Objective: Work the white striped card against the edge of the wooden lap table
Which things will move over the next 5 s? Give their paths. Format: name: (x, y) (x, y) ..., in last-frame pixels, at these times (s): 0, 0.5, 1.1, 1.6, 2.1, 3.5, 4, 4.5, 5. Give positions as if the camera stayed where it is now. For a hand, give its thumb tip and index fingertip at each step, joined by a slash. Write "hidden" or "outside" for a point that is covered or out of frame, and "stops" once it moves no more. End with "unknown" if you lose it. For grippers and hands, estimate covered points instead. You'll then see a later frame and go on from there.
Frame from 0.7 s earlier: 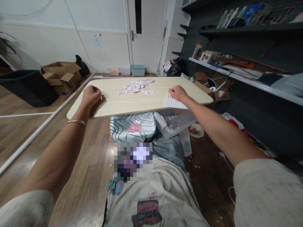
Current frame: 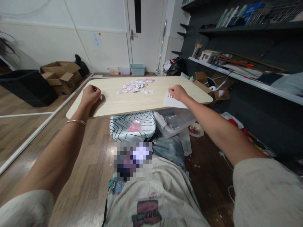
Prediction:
white striped card: (174, 101) (174, 101) (174, 101) (174, 101) (174, 101) (174, 101) (174, 101) (173, 102) (168, 94)
right hand: (167, 89)/(169, 96) (167, 89)/(169, 96) (166, 89)/(169, 96) (167, 89)/(169, 95) (167, 89)/(170, 95) (167, 89)/(170, 95) (167, 89)/(170, 95) (169, 88)/(169, 95) (169, 80)/(169, 83)

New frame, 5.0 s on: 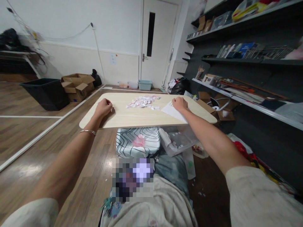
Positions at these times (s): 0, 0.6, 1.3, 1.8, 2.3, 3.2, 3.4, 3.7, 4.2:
white striped card: (172, 111) (177, 116) (171, 113) (174, 118) (178, 121) stops
right hand: (173, 99)/(174, 102) (172, 104)/(172, 109) (168, 102)/(170, 104) (165, 107)/(168, 111) (170, 108)/(172, 113) stops

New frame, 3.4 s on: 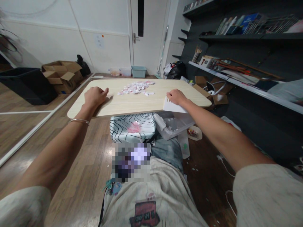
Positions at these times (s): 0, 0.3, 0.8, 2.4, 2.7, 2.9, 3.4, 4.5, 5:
left hand: (108, 90)/(105, 98) (105, 86)/(103, 97) (106, 88)/(104, 97) (115, 94)/(103, 99) unknown

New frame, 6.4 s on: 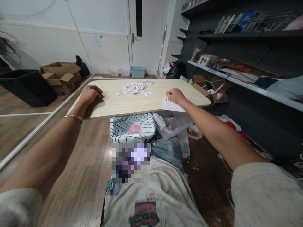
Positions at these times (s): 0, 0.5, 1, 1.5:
white striped card: (172, 105) (172, 105) (172, 104) (167, 96)
left hand: (99, 95)/(102, 93) (102, 99)/(105, 96) (105, 100)/(106, 96) (106, 98)/(107, 98)
right hand: (167, 92)/(168, 98) (167, 92)/(168, 98) (166, 91)/(167, 97) (167, 82)/(167, 85)

